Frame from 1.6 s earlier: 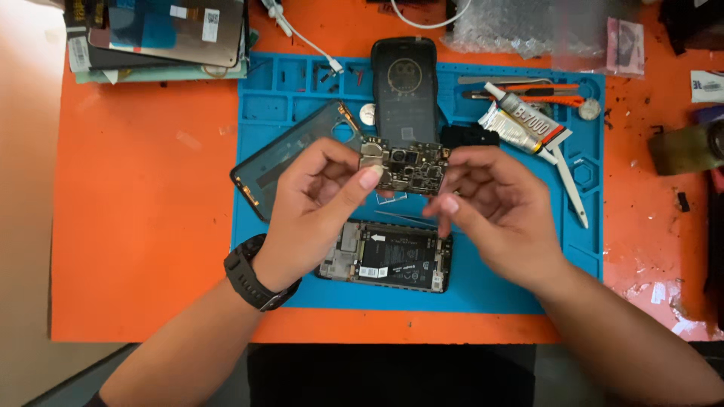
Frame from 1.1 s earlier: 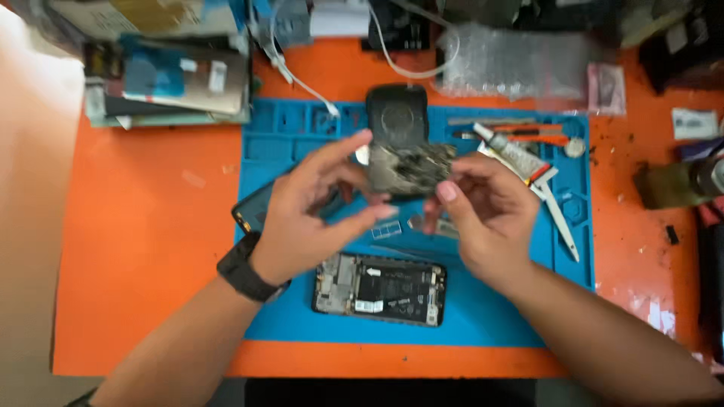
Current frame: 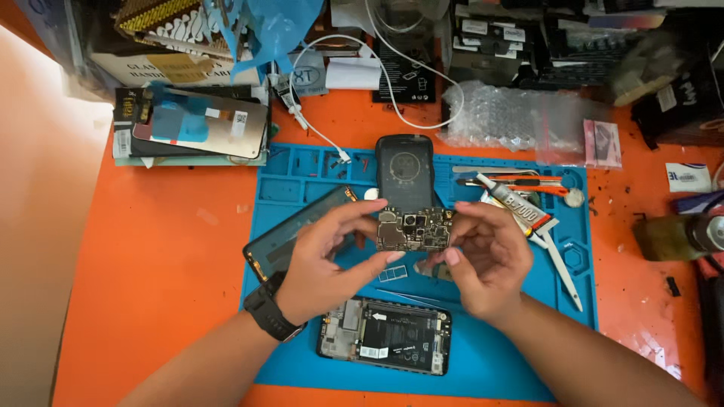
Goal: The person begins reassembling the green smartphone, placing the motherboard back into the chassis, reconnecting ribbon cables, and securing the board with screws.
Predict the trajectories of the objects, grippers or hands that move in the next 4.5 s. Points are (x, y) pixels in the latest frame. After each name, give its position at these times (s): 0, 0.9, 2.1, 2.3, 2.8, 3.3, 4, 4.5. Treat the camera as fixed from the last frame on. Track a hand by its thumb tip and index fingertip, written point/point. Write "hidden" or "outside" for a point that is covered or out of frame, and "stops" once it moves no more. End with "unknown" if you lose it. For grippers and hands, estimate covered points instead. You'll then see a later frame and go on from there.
phone motherboard: (415, 230) (409, 223) (402, 215) (413, 217) (410, 219) (401, 207) (405, 208) (401, 219)
left hand: (393, 257)/(382, 202) (390, 250)/(377, 198) (397, 254)/(376, 199) (393, 237)/(394, 231) (389, 235)/(388, 230) (371, 222)/(368, 190) (385, 238)/(371, 180) (390, 248)/(383, 189)
right hand: (448, 246)/(459, 209) (439, 242)/(431, 226) (415, 238)/(407, 233) (408, 244)/(403, 232) (440, 213)/(433, 202) (430, 222)/(430, 214) (433, 225)/(436, 215) (430, 231)/(433, 220)

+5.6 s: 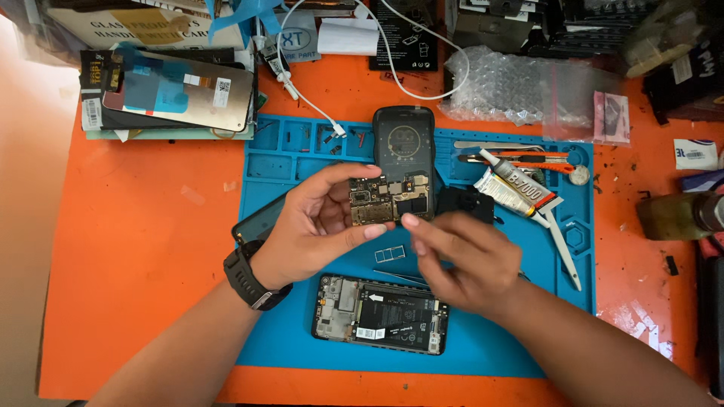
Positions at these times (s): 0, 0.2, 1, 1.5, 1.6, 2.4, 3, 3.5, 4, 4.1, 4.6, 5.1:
left hand: (385, 230)/(382, 167) (385, 229)/(383, 165) (373, 227)/(373, 171) (377, 218)/(373, 152) (378, 223)/(374, 157) (379, 227)/(374, 164) (377, 227)/(373, 169) (372, 225)/(367, 167) (373, 223)/(365, 165) (373, 223)/(366, 165) (378, 223)/(370, 166) (385, 230)/(377, 163)
right hand: (421, 239)/(405, 223) (418, 261)/(406, 225) (397, 260)/(399, 215) (398, 259)/(393, 212) (398, 260)/(390, 214) (394, 263)/(389, 213) (396, 261)/(393, 213) (393, 260)/(388, 216) (400, 250)/(396, 212) (397, 254)/(393, 212) (398, 251)/(397, 208) (407, 238)/(412, 207)

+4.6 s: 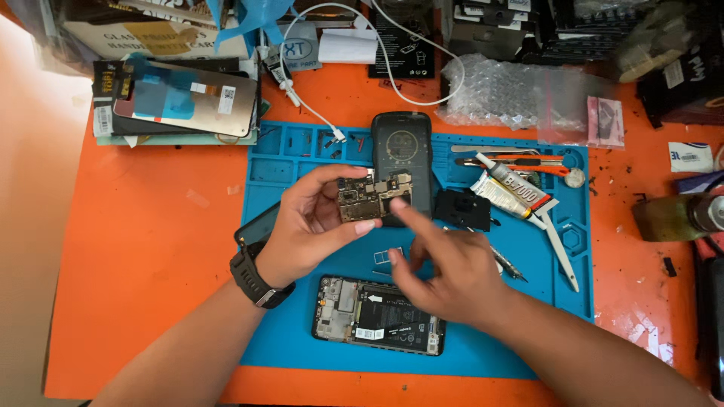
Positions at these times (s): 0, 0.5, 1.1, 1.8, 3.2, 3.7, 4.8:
phone motherboard: (376, 197) (377, 202) (381, 209) (372, 207) (390, 223) (392, 227) (373, 201)
left hand: (375, 223)/(368, 167) (382, 229)/(374, 165) (381, 238)/(378, 172) (382, 239)/(380, 176) (386, 244)/(384, 193) (388, 249)/(384, 197) (386, 223)/(366, 167)
right hand: (396, 251)/(394, 208) (405, 238)/(409, 208) (411, 230)/(411, 212) (394, 249)/(395, 225) (408, 237)/(402, 224) (404, 245)/(396, 229) (405, 242)/(397, 221)

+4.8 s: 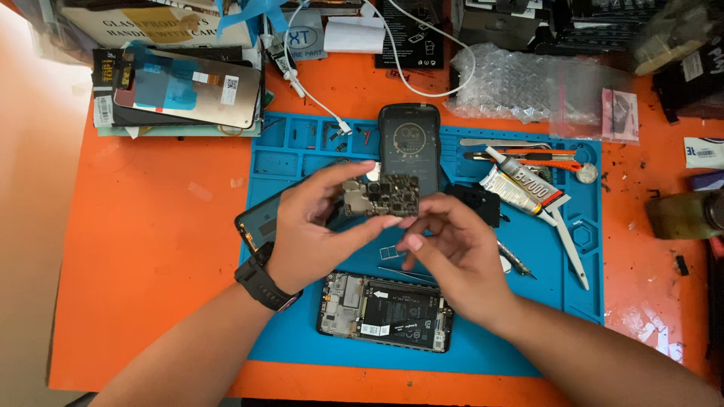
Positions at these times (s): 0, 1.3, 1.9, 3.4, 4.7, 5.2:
long metal tweezers: (412, 275) (476, 244) (472, 235) (478, 240) stops
right hand: (413, 237)/(406, 215) (463, 242)/(456, 224) (457, 230)/(459, 219) (460, 230)/(461, 225) stops

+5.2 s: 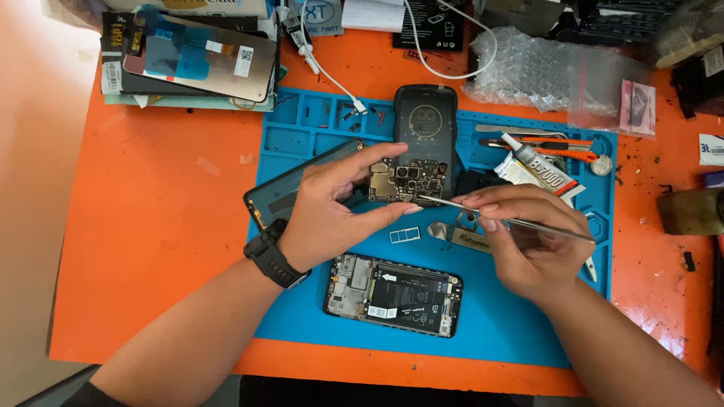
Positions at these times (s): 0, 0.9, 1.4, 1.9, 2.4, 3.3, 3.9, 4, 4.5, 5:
phone motherboard: (407, 181) (404, 176) (444, 189) (443, 197) (401, 155) (420, 174) (415, 169) (414, 168) (426, 188) (428, 184)
long metal tweezers: (506, 218) (571, 202) (516, 212) (462, 246) (540, 260) (509, 224) (521, 216) (524, 217) (506, 220) (516, 216)
left hand: (414, 211)/(403, 147) (409, 201)/(402, 152) (428, 223)/(424, 178) (424, 221)/(428, 153) (389, 174)/(383, 141) (405, 190)/(397, 181) (401, 184)/(384, 183) (400, 183)/(386, 182) (406, 202)/(397, 190) (411, 201)/(401, 194)
right hand: (481, 214)/(482, 212) (537, 198)/(532, 193) (473, 209)/(478, 213) (449, 245)/(430, 221) (528, 266)/(478, 231) (495, 211)/(494, 212) (510, 204)/(510, 201) (514, 206)/(512, 203) (461, 215)/(463, 202) (498, 207)/(474, 222)

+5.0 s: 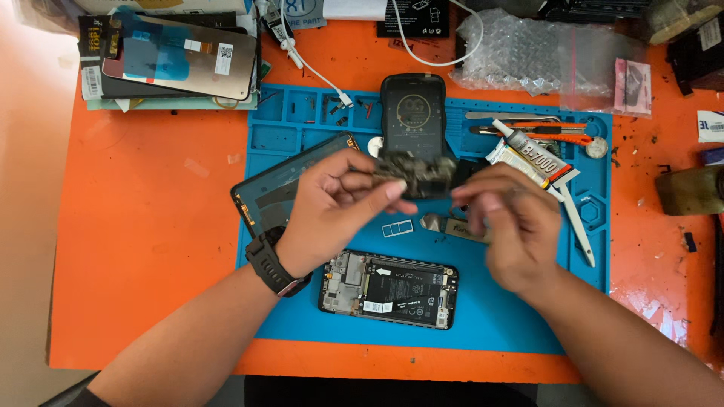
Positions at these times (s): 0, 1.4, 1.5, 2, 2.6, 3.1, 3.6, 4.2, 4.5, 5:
phone motherboard: (414, 175) (397, 157) (401, 161) (400, 160) (395, 153) (409, 171) (405, 169) (409, 195) (388, 196) (387, 194)
long metal tweezers: (506, 203) (490, 204) (489, 204) (490, 204) (506, 201) (529, 203) (526, 198) (513, 229) (548, 226) (497, 228)
left hand: (398, 193)/(388, 186) (386, 173)/(366, 173) (390, 177)/(376, 175) (388, 176)/(372, 174) (382, 171)/(362, 172) (394, 190)/(377, 183) (393, 186)/(377, 181) (397, 202)/(395, 189) (386, 182)/(384, 197) (385, 178)/(394, 187)
right hand: (487, 195)/(464, 212) (464, 201)/(480, 202) (461, 200)/(477, 200) (461, 199)/(480, 202) (482, 194)/(495, 197) (505, 191)/(526, 199) (501, 186)/(517, 194) (492, 206)/(471, 190) (585, 229)/(514, 196) (458, 219)/(487, 223)

